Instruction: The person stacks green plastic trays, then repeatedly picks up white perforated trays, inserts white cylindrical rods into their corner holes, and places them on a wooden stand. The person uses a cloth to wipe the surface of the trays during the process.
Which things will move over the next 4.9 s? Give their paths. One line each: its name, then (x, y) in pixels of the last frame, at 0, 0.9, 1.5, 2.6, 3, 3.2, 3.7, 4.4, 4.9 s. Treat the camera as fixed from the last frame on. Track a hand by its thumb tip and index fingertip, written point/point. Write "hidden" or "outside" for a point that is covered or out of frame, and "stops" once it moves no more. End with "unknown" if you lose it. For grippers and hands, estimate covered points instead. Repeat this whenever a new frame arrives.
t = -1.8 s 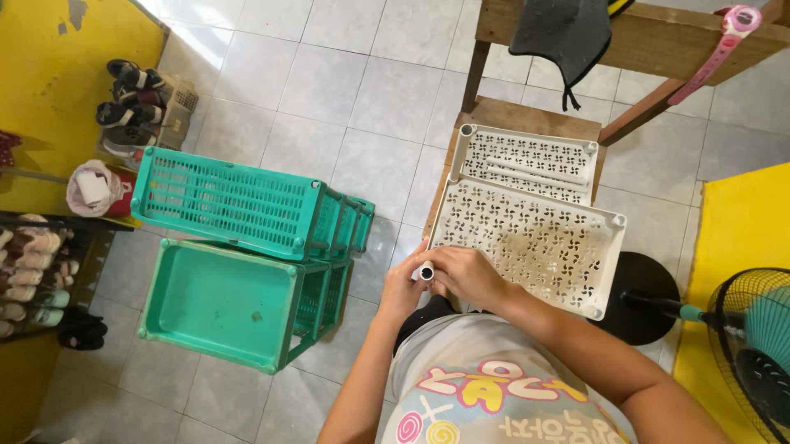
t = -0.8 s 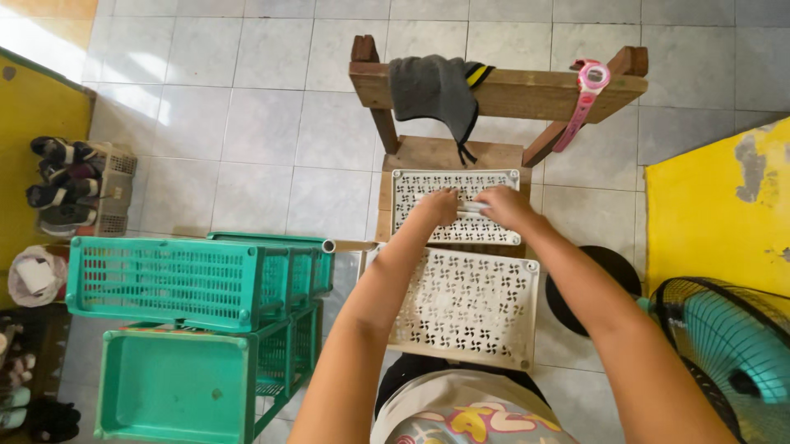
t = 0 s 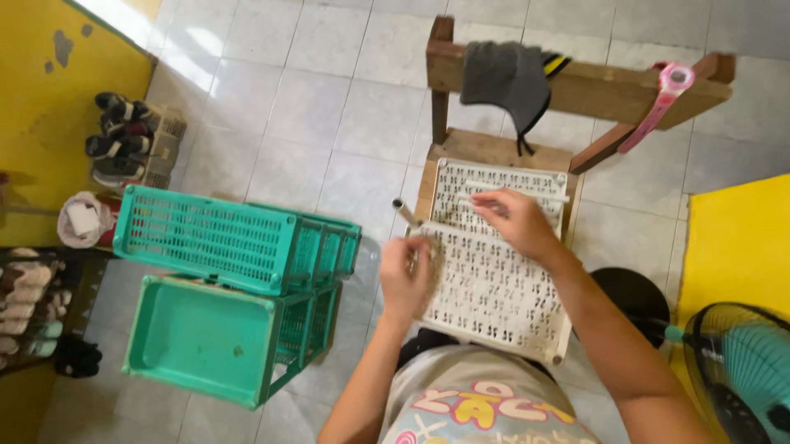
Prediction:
white plastic rod: (406, 215) (397, 219) (397, 219) (409, 204) (502, 165) (508, 181) (504, 172) hidden hidden
left hand: (427, 247)/(424, 240) (403, 237)/(406, 220) (407, 235)/(406, 216) (409, 229)/(409, 213) (469, 193)/(471, 169) (480, 186)/(484, 169) (486, 182)/(482, 165) (402, 224)/(415, 220) (410, 226)/(418, 228)
right hand: (478, 211)/(473, 194) (398, 232)/(408, 223) (392, 233)/(402, 222) (411, 219)/(413, 208) (527, 196)/(532, 187) (524, 189)/(523, 179) (518, 179)/(513, 159) (405, 231)/(416, 221) (400, 230)/(413, 243)

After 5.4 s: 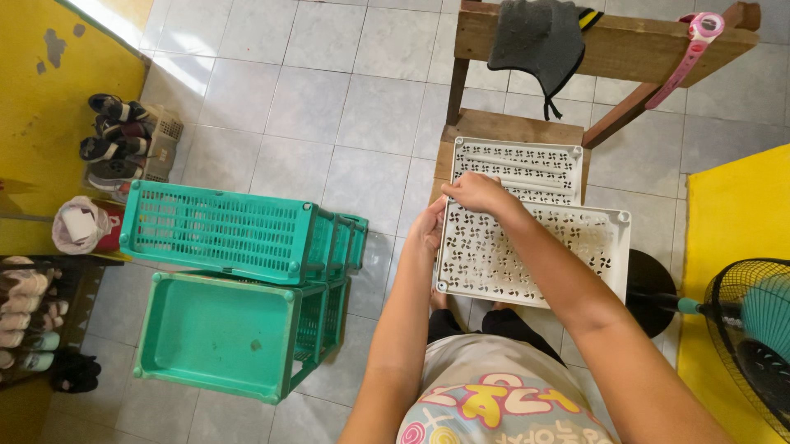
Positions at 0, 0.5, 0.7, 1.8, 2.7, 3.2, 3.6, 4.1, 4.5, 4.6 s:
white perforated tray with stain: (533, 254) (533, 252) (533, 262) (548, 253) (558, 241) (560, 248) (547, 238) (529, 229) stops
left hand: (446, 195)/(456, 198) (447, 191)/(451, 198) (438, 192)/(444, 189) (460, 305)/(461, 305) (451, 286)/(453, 274) (432, 273)/(430, 251) (651, 207)/(637, 178) (641, 186)/(622, 176) stops
right hand: (443, 188)/(455, 202) (443, 193)/(458, 199) (440, 200)/(446, 205) (447, 302)/(454, 290) (462, 284)/(463, 270) (528, 247)/(522, 228) (639, 205)/(636, 190) (616, 200)/(613, 186) (622, 189)/(605, 184) (622, 188)/(602, 184)

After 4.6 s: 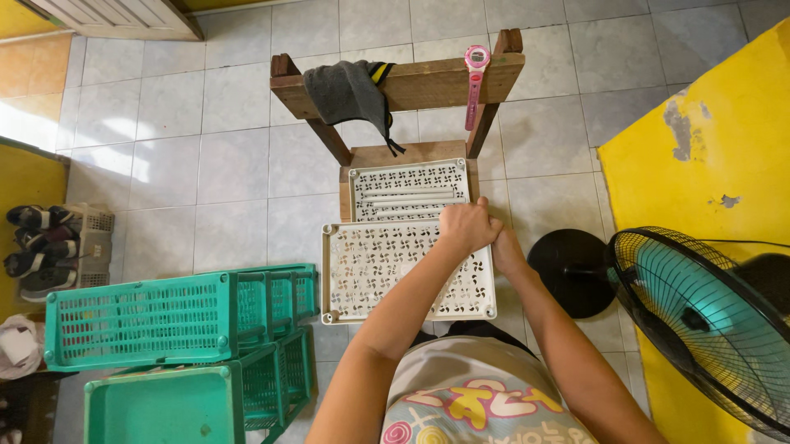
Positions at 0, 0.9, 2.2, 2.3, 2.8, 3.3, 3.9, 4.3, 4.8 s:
white perforated tray with stain: (409, 270) (408, 267) (410, 264) (410, 264) (415, 264) (410, 266) (407, 265) (385, 274) (382, 281)
left hand: (492, 218)/(478, 214) (494, 217)/(482, 204) (493, 311)/(494, 298) (494, 309)/(494, 297) (501, 311)/(498, 309) (494, 313)/(492, 307) (476, 320)/(475, 310) (483, 260)/(464, 237) (471, 236)/(459, 230)
right hand: (491, 218)/(477, 215) (487, 234)/(484, 226) (484, 272)/(487, 278) (479, 281)/(495, 287) (491, 297)/(495, 314) (482, 308)/(482, 319) (485, 296)/(490, 323) (475, 228)/(466, 220) (464, 221)/(446, 227)

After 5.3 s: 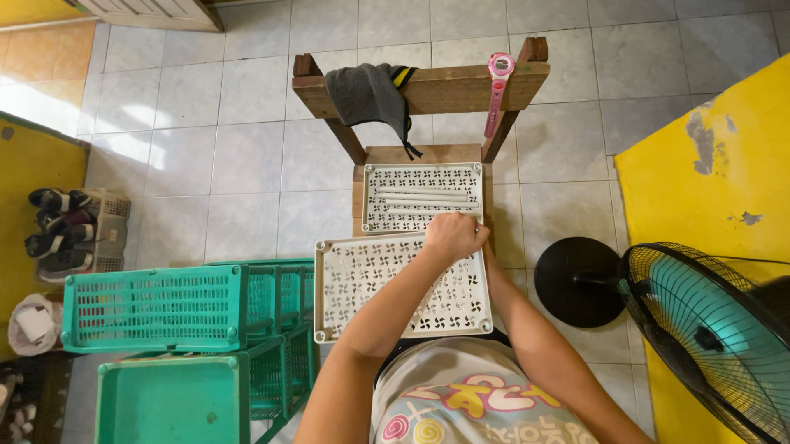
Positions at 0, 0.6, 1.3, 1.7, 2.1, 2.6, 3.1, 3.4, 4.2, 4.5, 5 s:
white perforated tray with stain: (401, 286) (402, 293) (404, 293) (415, 301) (413, 301) (409, 296) (421, 297) (426, 292) (442, 289) (448, 279) (464, 212)
left hand: (482, 226)/(466, 235) (480, 226)/(468, 232) (481, 227)/(466, 237) (482, 230)/(458, 218) (497, 234)/(470, 233) (499, 245)/(483, 245) (499, 237)/(483, 240) (502, 231)/(480, 231) (348, 268)/(349, 254) (342, 267)/(347, 260) (328, 216)/(350, 220)
right hand: (471, 224)/(458, 224) (472, 226)/(457, 228) (477, 217)/(467, 223) (463, 232)/(457, 234) (477, 233)/(466, 231) (484, 231)/(470, 226) (491, 229)/(478, 229) (505, 256)/(508, 241) (503, 258)/(512, 242) (510, 248)/(519, 236) (526, 186)/(539, 187)

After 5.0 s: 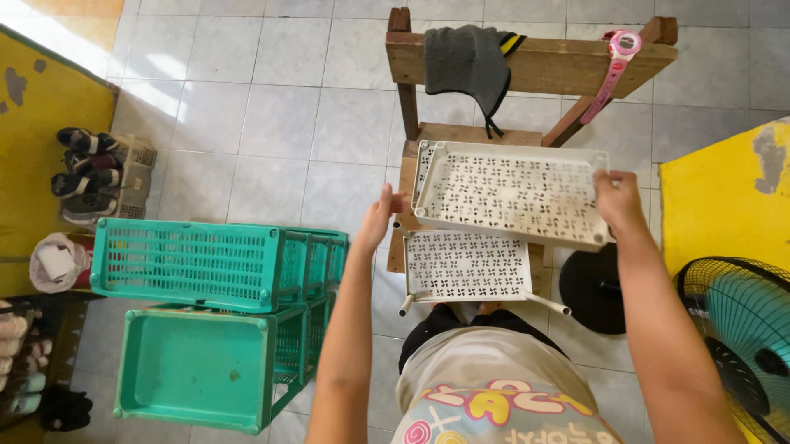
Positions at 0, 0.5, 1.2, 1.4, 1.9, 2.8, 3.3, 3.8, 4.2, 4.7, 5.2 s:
white perforated tray with stain: (512, 194) (476, 161) (486, 166) stops
white perforated tray: (468, 265) (468, 265) (468, 265) (468, 265) (468, 252) (470, 254) (468, 248) stops
white plastic rod: (548, 303) (548, 303) (548, 303) (548, 303) (548, 291) (543, 185) (510, 162) stops
left hand: (386, 188)/(403, 193) (404, 166)/(408, 178) (403, 170)/(397, 161) (465, 213)/(465, 206) (507, 299)/(504, 275) (507, 244)/(502, 226) (511, 232)/(508, 221) (507, 259)/(509, 237) (510, 263)/(510, 239) (506, 267)/(507, 241) (510, 271)/(509, 242)
right hand: (598, 172)/(609, 174) (537, 156)/(542, 138) (567, 213)/(560, 197) (570, 274)/(546, 249) (547, 297)/(541, 286) (528, 199)/(523, 192) (521, 170)/(516, 166) (545, 207)/(540, 198) (540, 209)/(541, 203) (531, 219)/(539, 210) (545, 221)/(537, 211)

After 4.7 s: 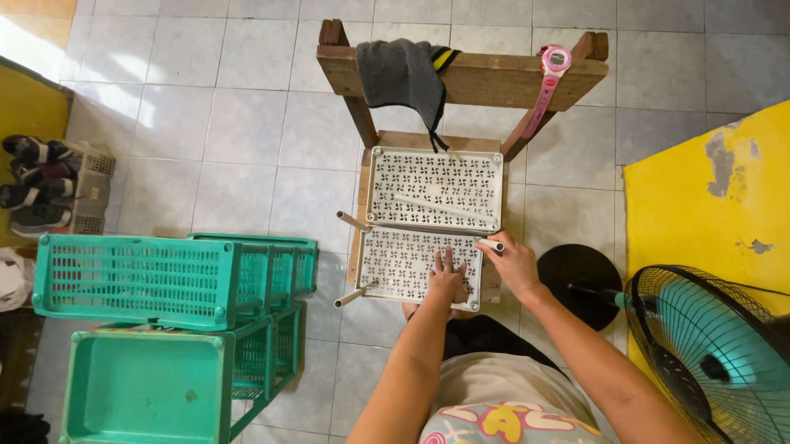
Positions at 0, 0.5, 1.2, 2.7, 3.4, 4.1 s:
white perforated tray: (420, 268) (420, 269) (421, 267) (423, 272) (425, 279) (434, 291)
white plastic rod: (490, 244) (498, 244) (501, 241) (501, 258) (435, 215) hidden
left hand: (462, 292)/(465, 264) (466, 296)/(467, 265) (464, 297)/(468, 265) (464, 295)/(466, 270) (466, 283)/(459, 267) (402, 278)/(374, 262)
right hand: (480, 250)/(488, 241) (493, 253)/(486, 242) (495, 245)/(493, 237) (489, 251)/(493, 261) (460, 237)/(451, 223) (372, 246)/(375, 211)

